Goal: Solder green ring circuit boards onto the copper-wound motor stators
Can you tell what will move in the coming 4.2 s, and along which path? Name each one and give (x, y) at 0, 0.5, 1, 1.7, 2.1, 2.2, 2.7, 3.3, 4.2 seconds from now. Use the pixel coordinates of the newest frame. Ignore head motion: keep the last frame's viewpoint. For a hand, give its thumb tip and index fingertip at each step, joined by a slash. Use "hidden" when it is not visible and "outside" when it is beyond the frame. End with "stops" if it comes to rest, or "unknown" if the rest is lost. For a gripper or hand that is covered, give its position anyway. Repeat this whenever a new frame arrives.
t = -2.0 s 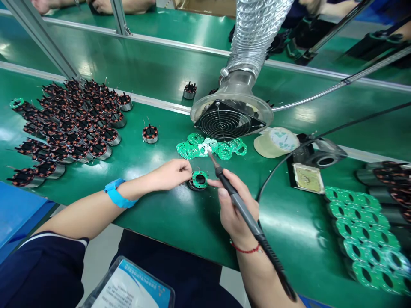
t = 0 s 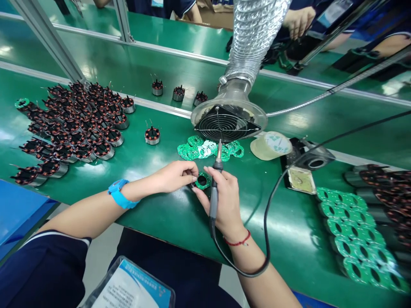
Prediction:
soldering iron: (215, 188) (219, 201) (251, 211) (251, 209) (223, 191) (224, 189) (222, 190) (218, 188) (241, 193)
stator with green ring board: (202, 181) (199, 181) (200, 183) (199, 182) (199, 182) (199, 181) (199, 180) (196, 176) (195, 179)
left hand: (196, 179)/(196, 180) (195, 176)/(193, 179) (191, 175)/(187, 180) (190, 175)/(189, 180) (191, 177)/(193, 175) (196, 187)/(198, 174) (200, 191)/(203, 172) (198, 187)/(198, 169) (200, 177)/(207, 150)
right hand: (195, 187)/(206, 167) (207, 189)/(204, 174) (232, 203)/(223, 192) (231, 200)/(231, 187) (206, 184)/(215, 165) (206, 184)/(215, 166) (207, 184)/(213, 170) (204, 182)/(209, 168) (224, 179)/(232, 166)

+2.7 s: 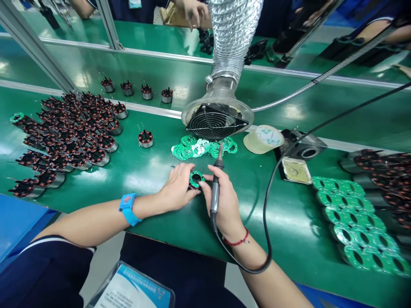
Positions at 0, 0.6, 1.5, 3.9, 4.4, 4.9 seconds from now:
soldering iron: (216, 187) (212, 186) (234, 189) hidden hidden hidden
left hand: (196, 190)/(197, 170) (193, 186)/(192, 169) (193, 176)/(198, 149) (128, 83)/(118, 65) (139, 90)/(142, 76) (138, 100)/(147, 97)
right hand: (201, 182)/(205, 168) (198, 180)/(202, 166) (217, 176)/(223, 163) unknown

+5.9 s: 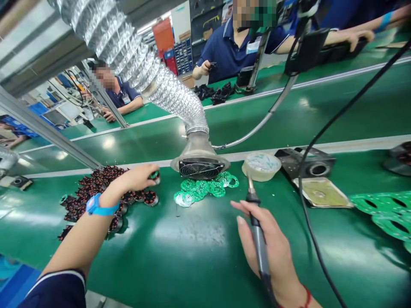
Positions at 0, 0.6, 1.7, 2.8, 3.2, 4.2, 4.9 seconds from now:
soldering iron: (258, 234) (261, 226) (222, 212) (253, 248) (231, 243) (218, 235) (272, 266)
stator with green ring board: (153, 175) (155, 148) (125, 176) stops
copper-wound motor stator: (150, 198) (150, 198) (154, 204) (194, 227) (192, 226) (194, 226) (199, 223)
left hand: (155, 182)/(161, 172) (157, 153)/(154, 145) (154, 217)/(156, 210) (196, 241)/(198, 221) (197, 239)/(197, 220) (199, 237)/(197, 219) (200, 232)/(204, 216)
right hand: (238, 218)/(236, 203) (245, 211)/(243, 196) (215, 213)/(214, 197) (226, 229)/(222, 214) (220, 239)/(213, 225) (213, 230)/(203, 215) (243, 251)/(240, 242)

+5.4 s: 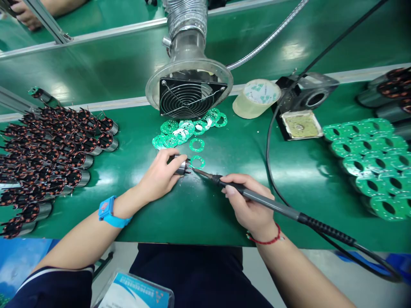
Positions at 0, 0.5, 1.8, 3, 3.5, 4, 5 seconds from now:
soldering iron: (250, 193) (239, 194) (194, 188) (193, 163) (207, 173) (210, 175) (197, 175)
copper-wound motor stator: (182, 166) (181, 167) (181, 181) (181, 165) (186, 171) (186, 172) (180, 170)
green ring circuit board: (197, 163) (197, 163) hidden (184, 161) (187, 167) (187, 170) (182, 167)
left hand: (179, 171)/(189, 158) (180, 171)/(189, 160) (173, 185)/(174, 183) (176, 169)/(182, 157) (193, 176)/(195, 161) (188, 175)/(195, 163) (169, 180)/(173, 168)
right hand: (226, 184)/(220, 181) (221, 184)/(219, 175) (180, 191)/(184, 167) (179, 168)/(178, 149) (195, 174)/(194, 155) (194, 176)/(198, 156) (186, 177)/(178, 154)

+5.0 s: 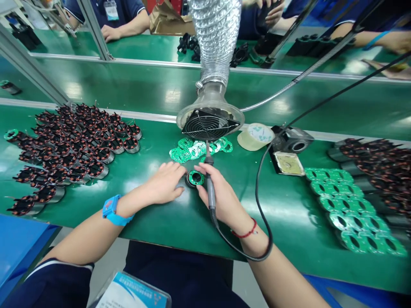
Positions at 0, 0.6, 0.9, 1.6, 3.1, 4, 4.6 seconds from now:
soldering iron: (210, 186) (213, 182) (201, 195) (238, 194) (214, 184) (207, 193) (242, 197)
left hand: (182, 187)/(186, 177) (190, 174)/(190, 173) (191, 175)/(189, 177) (184, 172)/(184, 174) (189, 178)/(188, 180) (191, 175)/(190, 177) (188, 172)/(185, 176)
right hand: (199, 186)/(197, 165) (193, 185)/(205, 165) (191, 191)/(187, 174) (222, 189)/(219, 178) (196, 185)/(204, 166) (195, 187)/(194, 169) (224, 189)/(223, 180)

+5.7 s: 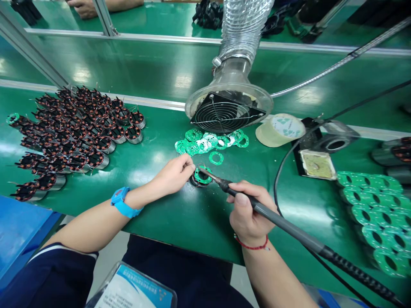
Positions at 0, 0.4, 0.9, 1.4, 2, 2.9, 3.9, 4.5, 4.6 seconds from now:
soldering iron: (257, 206) (237, 196) (224, 186) (221, 192) (223, 194) (254, 206) (227, 185) (222, 191) (219, 188)
left hand: (193, 166)/(190, 171) (194, 166)/(191, 172) (192, 174)/(194, 172) (195, 175)/(195, 177) (194, 165)/(192, 168) (195, 165)/(193, 167) (192, 168)/(194, 162) (201, 185)/(205, 170) (199, 184)/(206, 166)
right hand: (234, 194)/(229, 186) (215, 182)/(221, 162) (202, 182)/(212, 159) (200, 186)/(204, 166) (209, 182)/(210, 166) (229, 193)/(225, 184) (206, 181)/(218, 161) (204, 181)/(213, 165) (199, 182)/(212, 164)

